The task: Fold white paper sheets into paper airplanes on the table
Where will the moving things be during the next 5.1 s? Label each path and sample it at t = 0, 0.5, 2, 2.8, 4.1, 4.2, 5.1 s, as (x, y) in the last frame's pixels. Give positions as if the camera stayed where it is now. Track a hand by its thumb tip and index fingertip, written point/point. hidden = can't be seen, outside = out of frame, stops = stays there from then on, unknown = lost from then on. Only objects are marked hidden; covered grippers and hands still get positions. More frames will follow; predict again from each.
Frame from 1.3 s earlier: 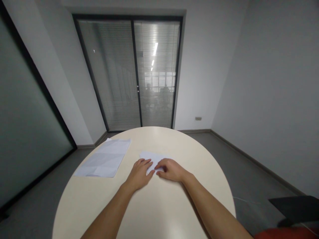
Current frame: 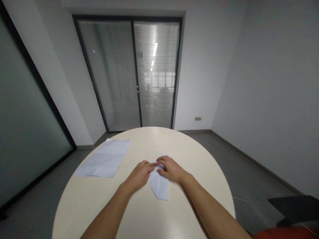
folded white paper sheet: (159, 180) (157, 177) (155, 167) (158, 174) (155, 166) stops
left hand: (151, 171)/(159, 169) (152, 170)/(155, 165) (154, 173)/(155, 166) (155, 182)/(159, 169) (154, 174)/(154, 165) (154, 174)/(153, 165) (154, 172)/(153, 165)
right hand: (159, 171)/(155, 166) (159, 168)/(158, 161) (157, 176)/(155, 165) (161, 173)/(155, 163) (161, 166)/(158, 164) (162, 165)/(159, 164) (158, 171)/(157, 169)

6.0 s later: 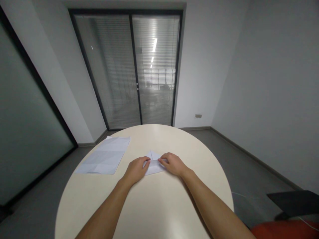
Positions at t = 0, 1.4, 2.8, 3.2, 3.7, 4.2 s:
left hand: (149, 161)/(151, 160) (148, 163)/(150, 161) (156, 166)/(153, 163) (156, 165)/(153, 167) (155, 166)/(154, 163) (154, 163)/(152, 162)
right hand: (159, 160)/(160, 162) (156, 170)/(153, 162) (157, 164)/(155, 164) (158, 164)/(155, 164) (158, 164)/(154, 164) (163, 164)/(158, 165)

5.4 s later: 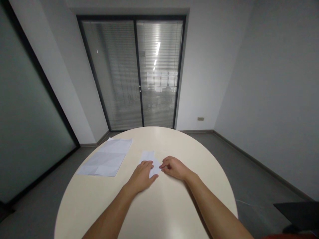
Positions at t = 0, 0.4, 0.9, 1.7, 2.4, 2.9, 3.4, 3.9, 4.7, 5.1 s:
folded white paper sheet: (153, 165) (151, 161) (151, 160) (153, 160) (155, 159) (156, 159) (156, 156) (156, 161) stops
left hand: (157, 175)/(155, 168) (155, 174)/(156, 167) (154, 170)/(156, 168) (151, 166)/(154, 168) (148, 166)/(149, 167) (146, 162)/(147, 163) (144, 159)/(144, 157) (143, 161)/(142, 157) (142, 164)/(142, 162) (142, 164)/(143, 163)
right hand: (163, 169)/(159, 169) (161, 171)/(158, 168) (159, 169)/(158, 170) (162, 166)/(156, 162) (162, 163)/(162, 165) (165, 159)/(165, 161) (168, 154)/(169, 147) (168, 157)/(170, 149) (170, 159)/(168, 154) (170, 159)/(167, 156)

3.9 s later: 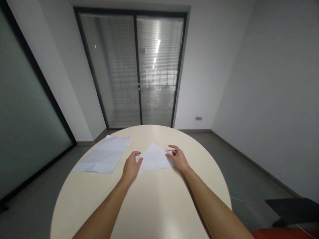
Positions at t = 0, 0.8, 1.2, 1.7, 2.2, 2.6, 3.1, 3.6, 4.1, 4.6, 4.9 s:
left hand: (141, 158)/(140, 154) (140, 161)/(140, 160) (140, 161)/(141, 160) (142, 161)/(143, 161) (146, 165)/(145, 165) (152, 169)/(149, 163) (148, 165)/(147, 162) (147, 165)/(145, 164) stops
right hand: (166, 154)/(168, 146) (168, 157)/(166, 152) (168, 157)/(166, 153) (168, 157)/(166, 154) (168, 157)/(164, 155) (165, 158)/(163, 158) (159, 166)/(160, 157) (159, 165)/(161, 158) (159, 165)/(161, 159) (162, 164)/(164, 163) (166, 161)/(164, 153)

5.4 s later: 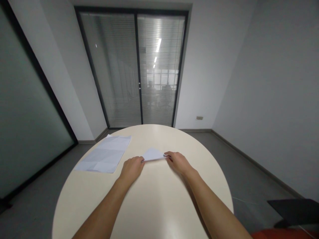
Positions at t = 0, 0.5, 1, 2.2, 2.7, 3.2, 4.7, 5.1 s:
folded white paper sheet: (154, 155) (154, 156) (154, 156) (151, 156) (152, 156) (150, 161) stops
left hand: (144, 162)/(144, 162) (139, 161)/(142, 157) (140, 161)/(142, 157) (145, 163)/(149, 161) (150, 164)/(150, 159) (149, 164)/(147, 160) (153, 169)/(152, 164) (153, 169)/(154, 165)
right hand: (168, 158)/(165, 154) (169, 156)/(167, 151) (168, 155)/(168, 151) (156, 162)/(153, 159) (159, 161)/(158, 161) (156, 164)/(157, 170) (158, 167)/(155, 163) (158, 167)/(155, 163)

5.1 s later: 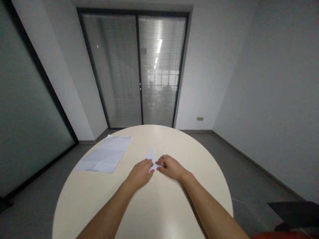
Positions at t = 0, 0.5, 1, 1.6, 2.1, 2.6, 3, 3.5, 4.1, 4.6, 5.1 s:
folded white paper sheet: (152, 163) (152, 163) (153, 163) (153, 163) (153, 162) (153, 162) (153, 161) (155, 162) (154, 159) (154, 156) (155, 155)
left hand: (153, 170)/(155, 166) (153, 170)/(154, 167) (152, 172)/(153, 167) (151, 172)/(154, 165) (151, 170)/(153, 164) (151, 171)/(153, 164) (152, 170)/(153, 166) (154, 168)/(155, 168) (147, 160)/(148, 161) (144, 160)/(144, 158) (141, 160)/(141, 159)
right hand: (158, 168)/(155, 164) (159, 169)/(155, 165) (163, 169)/(156, 166) (161, 173)/(155, 171) (161, 171)/(154, 170) (160, 171)/(153, 171) (159, 169)/(153, 167) (161, 164)/(157, 164) (161, 160)/(160, 158) (166, 159)/(164, 156) (169, 158)/(167, 156)

